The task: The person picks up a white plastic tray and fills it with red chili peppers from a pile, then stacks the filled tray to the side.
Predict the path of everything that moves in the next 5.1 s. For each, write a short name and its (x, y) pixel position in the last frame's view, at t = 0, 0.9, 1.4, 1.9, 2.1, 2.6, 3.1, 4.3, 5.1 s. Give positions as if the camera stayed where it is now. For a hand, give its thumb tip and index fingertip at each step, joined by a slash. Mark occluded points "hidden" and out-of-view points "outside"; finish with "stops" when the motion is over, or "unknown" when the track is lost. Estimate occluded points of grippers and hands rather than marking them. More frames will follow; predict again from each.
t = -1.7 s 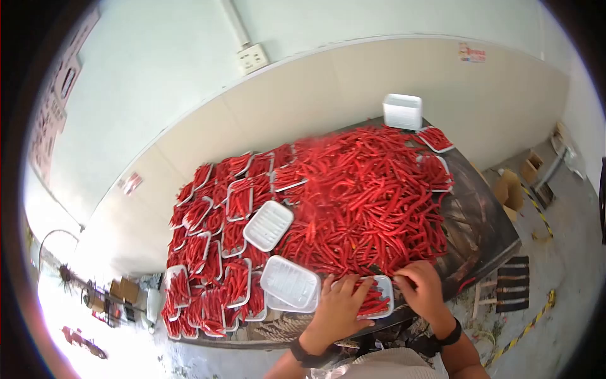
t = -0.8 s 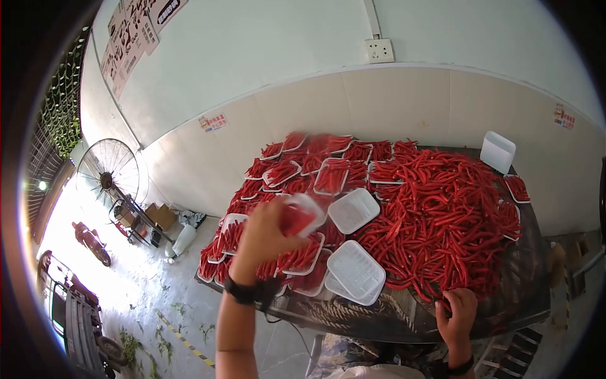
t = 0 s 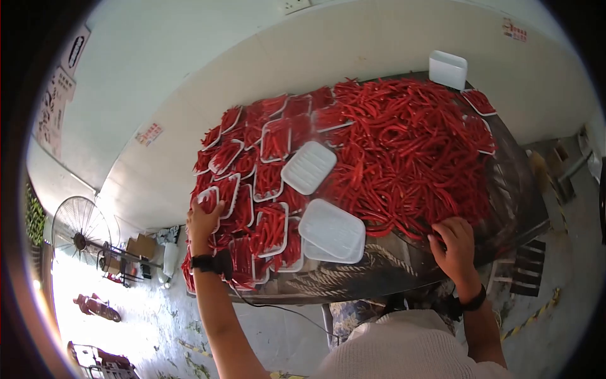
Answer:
white plastic tray: (331, 228) (353, 224) (402, 268) (410, 262) stops
bunch of red chili peppers: hidden hidden hidden (404, 223) (386, 221) (402, 216) (394, 215) (380, 222) (372, 221)
left hand: (224, 204)/(194, 198) (321, 218)/(312, 221) (380, 262)/(373, 257) (413, 240)/(409, 225) (389, 221)/(397, 217) (399, 212)/(404, 212) (388, 205)/(395, 209) (384, 208)/(384, 210) (381, 214)/(381, 212)
right hand: (433, 237)/(437, 226) (441, 238)/(444, 229) (459, 231)/(460, 221) (422, 231)/(422, 224) (442, 197)/(444, 188) (413, 225)/(416, 218) (410, 224)/(416, 217) (434, 182)/(436, 178) (422, 209)/(420, 200)

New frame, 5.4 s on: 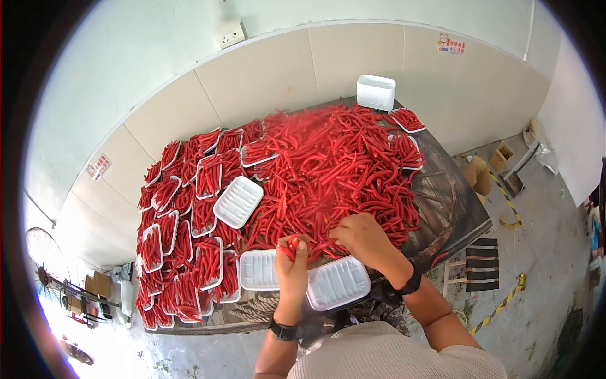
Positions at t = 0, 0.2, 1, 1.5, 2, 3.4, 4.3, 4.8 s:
bunch of red chili peppers: (292, 248) (309, 247) (276, 248) (278, 256) (300, 259) (328, 255) (303, 252) (291, 252)
left hand: (299, 240)/(299, 238) (320, 244)/(317, 239) (279, 238)/(288, 239) (289, 249)/(293, 249) (314, 263)/(313, 259) (343, 255)/(343, 251) (323, 255)/(318, 251) (308, 251)/(302, 243)
right hand: (341, 241)/(335, 231) (327, 247)/(320, 233) (312, 252)/(310, 246) (329, 275)/(327, 270) (358, 216)/(357, 209) (353, 269)/(353, 259) (329, 248)/(330, 230) (350, 205)/(354, 197)

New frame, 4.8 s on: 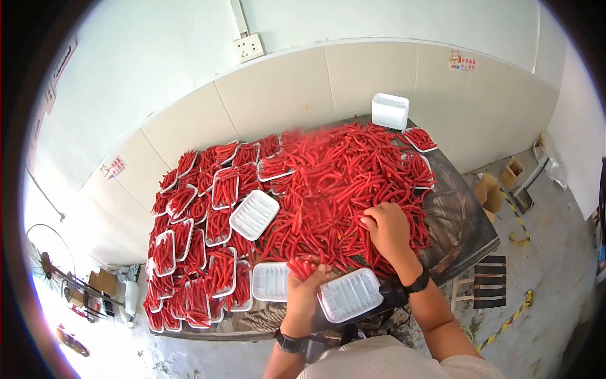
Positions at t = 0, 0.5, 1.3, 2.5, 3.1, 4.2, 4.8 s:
bunch of red chili peppers: (305, 266) (317, 269) (312, 267) (309, 265) (301, 269) (293, 270) (292, 270)
left hand: (321, 266)/(316, 258) (334, 272)/(330, 264) (329, 266)/(327, 259) (324, 265)/(320, 256) (316, 271)/(310, 261) (303, 269)/(301, 262) (312, 277)/(309, 266)
right hand: (363, 223)/(368, 215) (342, 263)/(345, 247) (344, 234)/(350, 229) (349, 243)/(353, 239) (351, 239)/(349, 234) (339, 238)/(334, 231) (323, 255)/(320, 248)

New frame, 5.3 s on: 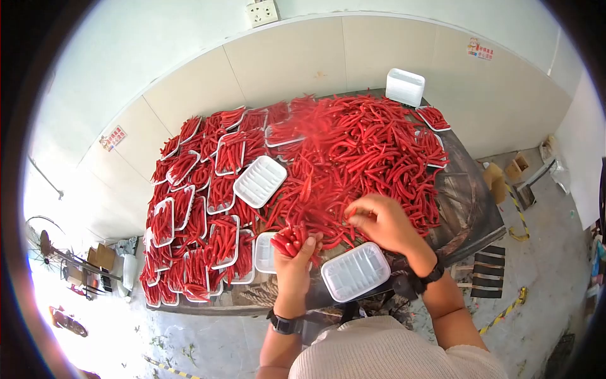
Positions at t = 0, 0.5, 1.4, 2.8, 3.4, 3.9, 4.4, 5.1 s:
white plastic tray: (355, 272) (355, 272) (355, 272) (355, 270) (358, 270) (353, 274) (278, 261) (189, 249)
bunch of red chili peppers: (293, 241) (284, 248) (276, 247) (366, 262) (366, 267) (353, 275) (273, 265) (190, 249)
left hand: (312, 239)/(303, 229) (302, 246)/(296, 238) (295, 246)/(286, 238) (357, 281)/(356, 246) (366, 296)/(348, 246) (350, 293)/(353, 242) (286, 284)/(265, 235) (204, 266)/(181, 233)
right hand: (353, 220)/(350, 213) (315, 219)/(317, 209) (319, 216)/(320, 210) (376, 263)/(377, 244) (379, 265)/(377, 243) (381, 266)/(377, 246) (371, 259)/(368, 245) (335, 276)/(332, 263)

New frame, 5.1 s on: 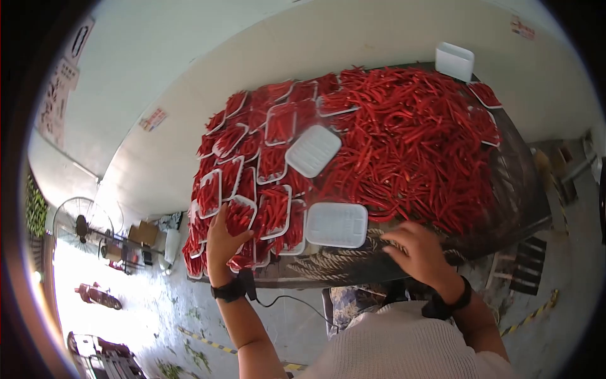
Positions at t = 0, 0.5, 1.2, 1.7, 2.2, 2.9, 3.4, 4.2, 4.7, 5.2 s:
white plastic tray: (336, 225) (361, 246) (409, 237) stops
bunch of red chili peppers: hidden hidden hidden (407, 229) (400, 212) (384, 218) (395, 218) (371, 215) (375, 205) (388, 209)
left hand: (252, 236)/(228, 204) (282, 237)/(268, 223) (411, 253)/(401, 225) (418, 227)/(417, 227) (399, 207)/(404, 208) (398, 217)/(390, 213) (388, 207)/(393, 210) (385, 214)/(388, 212) (389, 206)/(378, 197) (397, 212)/(389, 200)
right hand: (388, 251)/(387, 237) (392, 268)/(394, 265) (456, 198)/(457, 192) (437, 197)/(442, 188) (432, 179)/(434, 176) (426, 192)/(434, 186) (423, 233)/(419, 224) (439, 176)/(439, 169) (426, 201)/(426, 195) (408, 213)/(406, 202)

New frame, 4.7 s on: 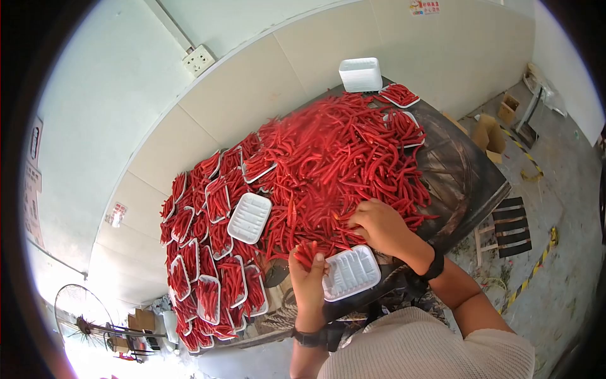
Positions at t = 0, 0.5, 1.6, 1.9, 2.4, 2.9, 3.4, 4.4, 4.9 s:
bunch of red chili peppers: (307, 255) (315, 257) (296, 281) (281, 280) (275, 274) (307, 280) (300, 272) (295, 280) (294, 280)
left hand: (319, 252)/(309, 246) (326, 256)/(316, 247) (305, 279)/(312, 273) (289, 279)/(294, 273) (282, 267)/(281, 261) (319, 285)/(318, 276) (308, 269)/(310, 262) (309, 278)/(298, 268) (307, 279)/(303, 268)
right hand: (356, 233)/(354, 228) (332, 256)/(328, 247) (308, 279)/(308, 263) (322, 236)/(315, 228) (281, 265)/(279, 259) (292, 243)/(282, 239) (311, 271)/(303, 259) (322, 246)/(326, 241) (307, 273)/(303, 266)

